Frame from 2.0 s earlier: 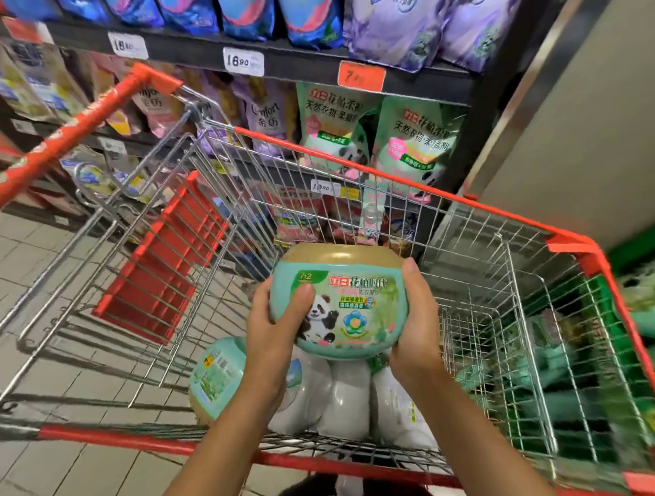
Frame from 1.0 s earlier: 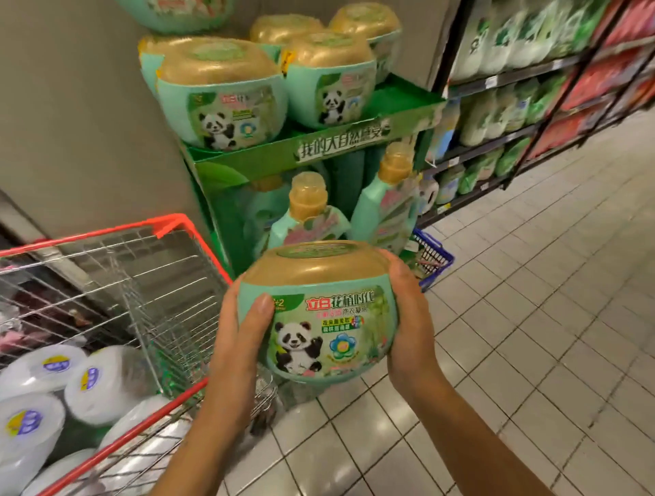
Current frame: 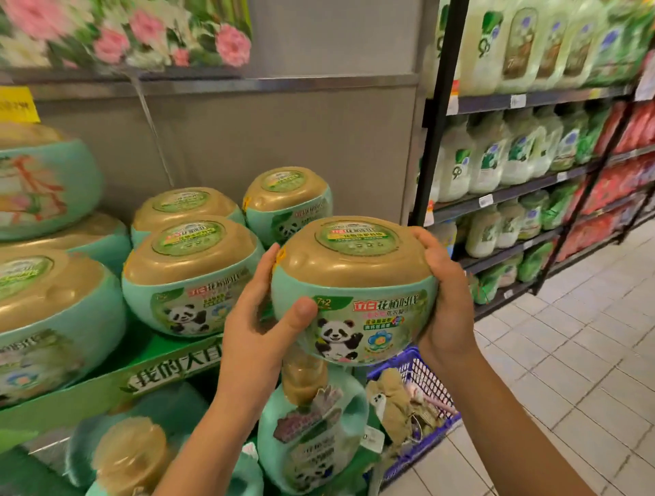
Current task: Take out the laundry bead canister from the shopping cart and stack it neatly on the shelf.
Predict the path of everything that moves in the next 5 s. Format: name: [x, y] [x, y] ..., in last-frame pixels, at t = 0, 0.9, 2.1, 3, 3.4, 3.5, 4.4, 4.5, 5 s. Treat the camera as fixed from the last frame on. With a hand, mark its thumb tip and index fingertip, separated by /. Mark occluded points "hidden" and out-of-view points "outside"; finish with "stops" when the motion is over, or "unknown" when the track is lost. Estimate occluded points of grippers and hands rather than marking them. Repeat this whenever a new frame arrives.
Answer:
teal canister with gold lid: [354, 289] [331, 237] [328, 243] hidden hidden hidden hidden hidden hidden
left hand: [318, 303]/[282, 241] [321, 251]/[276, 234] [300, 270]/[279, 250] outside unknown
right hand: [420, 248]/[389, 231] [361, 209]/[341, 198] [359, 247]/[343, 205] outside outside outside outside outside outside

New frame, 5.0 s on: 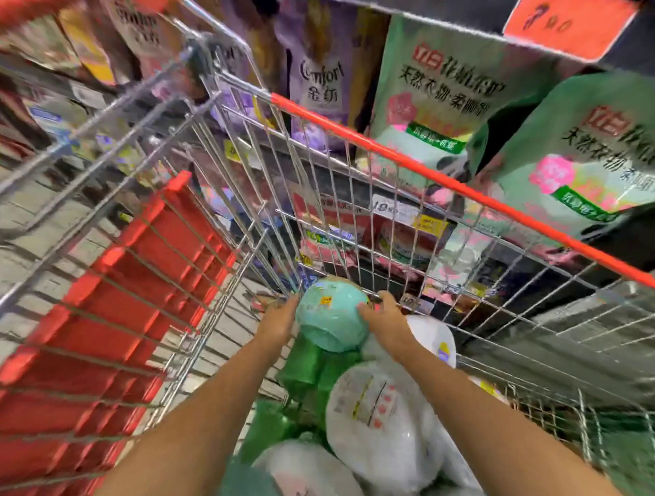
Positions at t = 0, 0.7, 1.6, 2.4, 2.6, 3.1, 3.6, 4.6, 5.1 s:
teal canister with gold lid: [333, 313] [347, 308] outside hidden hidden hidden hidden hidden hidden
left hand: [302, 296]/[294, 304] [341, 311]/[308, 306] unknown
right hand: [354, 309]/[364, 303] [363, 312]/[382, 292] unknown

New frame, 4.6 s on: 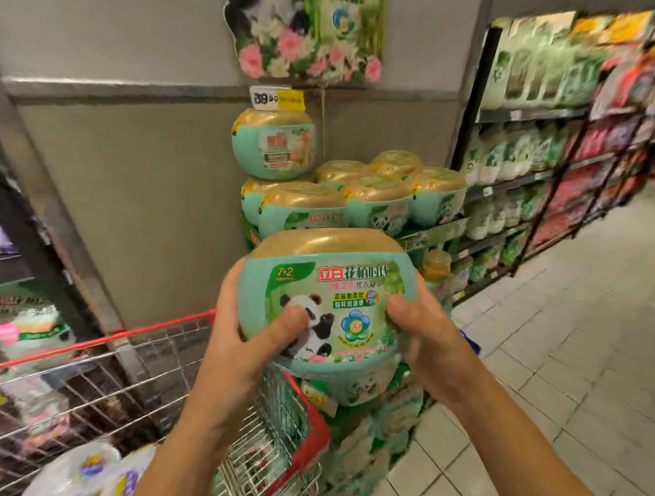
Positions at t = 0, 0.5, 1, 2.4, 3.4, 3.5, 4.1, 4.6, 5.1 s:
teal canister with gold lid: [326, 302] [331, 157] [319, 151] [318, 155] hidden hidden hidden hidden hidden
left hand: [306, 322]/[277, 251] [321, 163]/[292, 125] [308, 162]/[267, 128] [299, 168]/[259, 146] outside outside outside outside outside
right hand: [371, 312]/[368, 253] [370, 165]/[360, 137] [344, 166]/[337, 132] [350, 167]/[360, 138] outside outside outside outside outside

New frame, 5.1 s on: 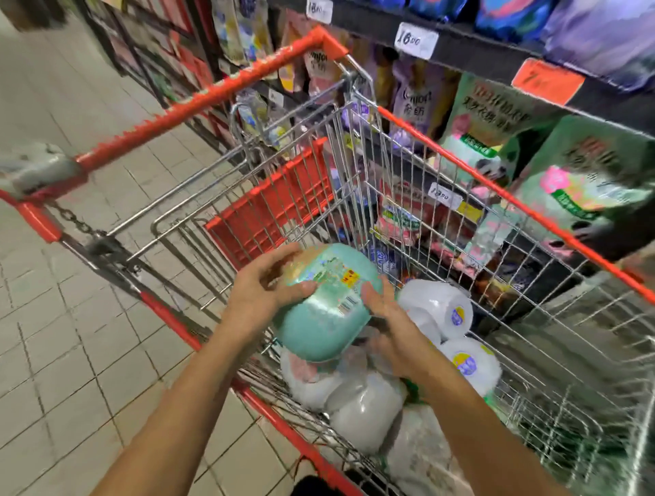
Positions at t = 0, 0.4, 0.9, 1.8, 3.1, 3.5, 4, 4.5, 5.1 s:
teal canister with gold lid and promo tag: [325, 301] [359, 301] [339, 296] [327, 297] hidden hidden hidden hidden hidden
left hand: [323, 293]/[305, 248] [348, 312]/[307, 268] [330, 302]/[317, 262] [302, 313]/[283, 253] unknown
right hand: [355, 287]/[357, 272] [369, 330]/[410, 277] [388, 326]/[400, 271] [370, 328]/[397, 272] unknown

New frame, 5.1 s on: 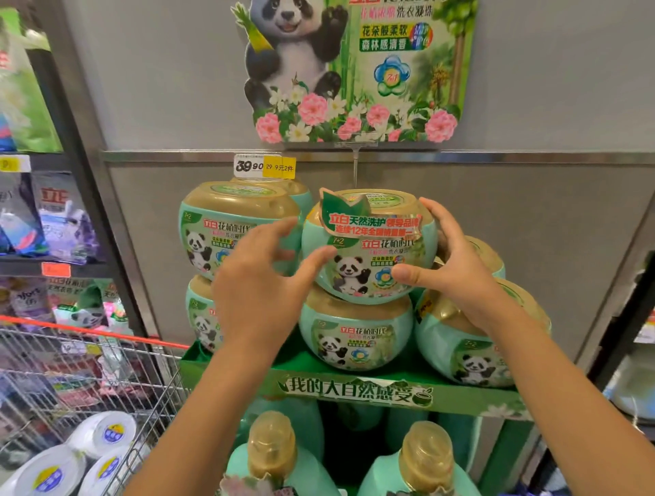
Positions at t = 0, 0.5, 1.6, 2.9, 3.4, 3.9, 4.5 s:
teal canister with gold lid: [475, 343] [475, 343] [475, 343] [488, 328] [482, 325] stops
left hand: [317, 238]/[285, 209] [225, 268]/[205, 223] [222, 277]/[189, 238] [232, 303]/[213, 275] [232, 307]/[206, 275] [231, 313]/[209, 275] [230, 312]/[204, 279]
right hand: [393, 272]/[416, 199] [390, 272]/[422, 202] [387, 272]/[413, 201] [490, 356]/[524, 277] [464, 348]/[534, 289] [469, 341]/[535, 288] [507, 340]/[559, 311]

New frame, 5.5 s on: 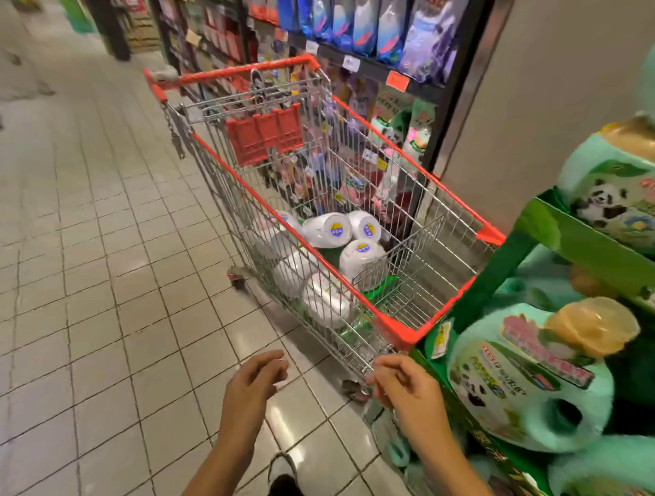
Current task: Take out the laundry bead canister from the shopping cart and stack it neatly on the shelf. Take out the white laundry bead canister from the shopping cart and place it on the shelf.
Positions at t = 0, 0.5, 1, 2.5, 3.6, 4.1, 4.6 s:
wire shopping cart with red trim: [327, 210] [327, 210] [311, 189] [262, 160] [222, 110] [213, 110] [211, 111]
left hand: [282, 360]/[287, 354] [211, 235]/[212, 228] [244, 166]/[223, 169] [194, 136]/[180, 123] [174, 91]/[154, 74] [165, 96]/[143, 74] [164, 94]/[142, 76]
right hand: [375, 374]/[368, 370] [306, 250]/[309, 239] [295, 244]/[300, 245] [217, 190]/[223, 196] [190, 129]/[193, 134] [180, 132]/[185, 139] [182, 131]/[187, 137]

